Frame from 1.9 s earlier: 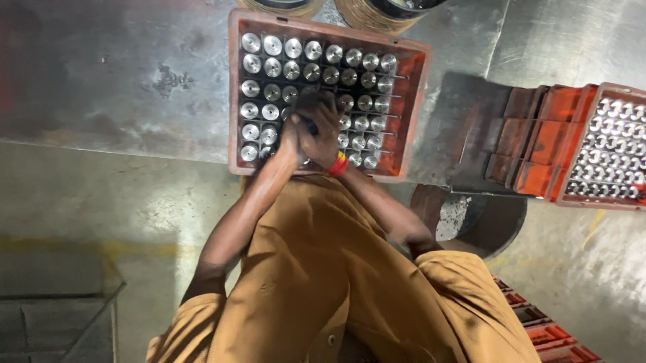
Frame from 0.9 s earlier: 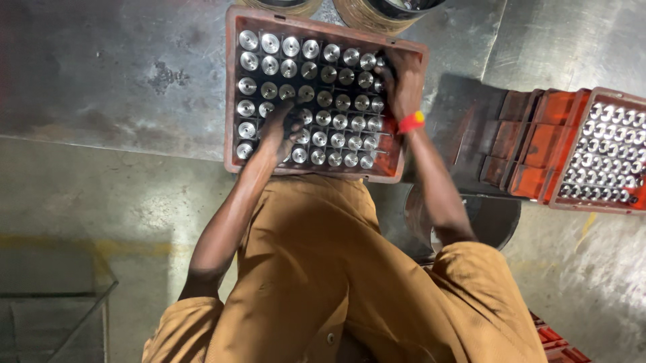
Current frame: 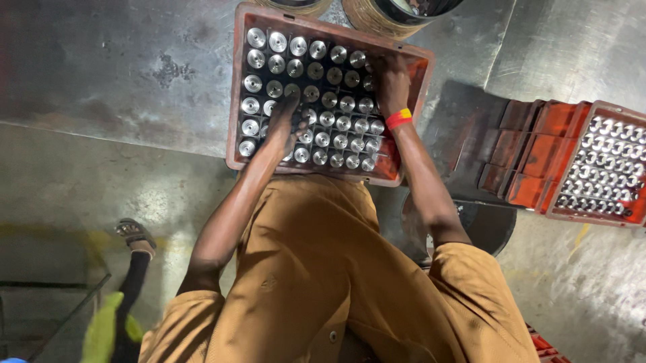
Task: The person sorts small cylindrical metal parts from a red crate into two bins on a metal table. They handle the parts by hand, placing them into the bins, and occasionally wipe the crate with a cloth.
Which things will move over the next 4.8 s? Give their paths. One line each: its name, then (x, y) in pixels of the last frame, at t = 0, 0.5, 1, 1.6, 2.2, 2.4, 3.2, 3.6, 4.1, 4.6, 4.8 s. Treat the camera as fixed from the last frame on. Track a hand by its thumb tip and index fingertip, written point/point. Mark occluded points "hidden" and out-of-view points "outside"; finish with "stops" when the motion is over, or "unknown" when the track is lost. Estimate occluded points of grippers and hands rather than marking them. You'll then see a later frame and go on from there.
handful of small black parts: (297, 119) (311, 115) (292, 118) (287, 117) (300, 109) (284, 110) (276, 114) (278, 107) (273, 112) (276, 98) (264, 117)
left hand: (297, 94)/(302, 99) (316, 98)/(322, 97) (289, 95)/(297, 97) (284, 96)/(289, 100) (303, 94)/(308, 98) (281, 92)/(290, 92) (274, 95)/(280, 100) (277, 90)/(276, 79) (262, 91)/(270, 93) (282, 95)/(284, 93) (256, 93)/(267, 98)
right hand: (373, 66)/(370, 57) (333, 103)/(337, 106) (371, 57)/(375, 46) (366, 75)/(365, 50) (325, 100)/(329, 94) (349, 63)/(351, 55) (329, 62)/(332, 51) (320, 65)/(328, 49) (317, 53)/(315, 42) (293, 91)/(290, 87) (300, 64)/(301, 53)

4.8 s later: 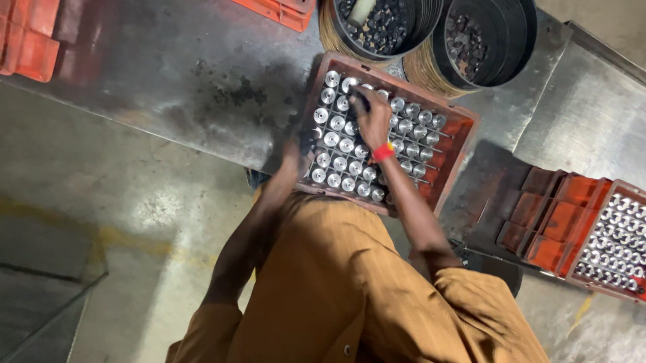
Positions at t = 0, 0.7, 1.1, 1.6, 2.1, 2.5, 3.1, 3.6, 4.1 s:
handful of small black parts: (307, 143) (310, 141) (295, 147) (321, 146) (302, 147) (309, 145) (316, 146) (316, 152) (325, 145)
left hand: (304, 121)/(313, 126) (311, 127)/(318, 124) (289, 127)/(300, 134) (307, 129)/(311, 130) (299, 132)/(305, 131) (308, 128)/(315, 124) (312, 128)/(321, 129) (313, 133)/(319, 134) (332, 132)/(336, 128)
right hand: (350, 102)/(352, 93) (326, 124)/(326, 116) (333, 78)/(331, 68) (318, 154)/(319, 148) (334, 100)/(332, 92) (334, 111)/(338, 93) (335, 125)/(335, 114) (345, 112)/(343, 100) (350, 127)/(352, 120)

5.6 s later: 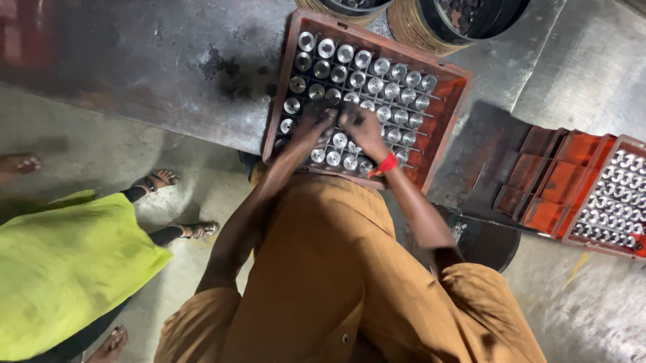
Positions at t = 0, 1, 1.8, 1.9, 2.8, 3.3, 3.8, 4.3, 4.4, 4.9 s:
handful of small black parts: (324, 115) (329, 127) (327, 124) (311, 126) hidden hidden hidden hidden hidden hidden
handful of small black parts: hidden hidden hidden hidden hidden hidden hidden hidden (356, 45) (340, 132)
right hand: (343, 111)/(346, 100) (365, 110)/(366, 103) (364, 121)/(367, 115) (394, 108)/(396, 98) (433, 117)/(441, 104) (411, 128)/(422, 115) (419, 122)/(427, 112) (422, 121)/(432, 110) (415, 125)/(424, 113) (403, 115)/(414, 105)

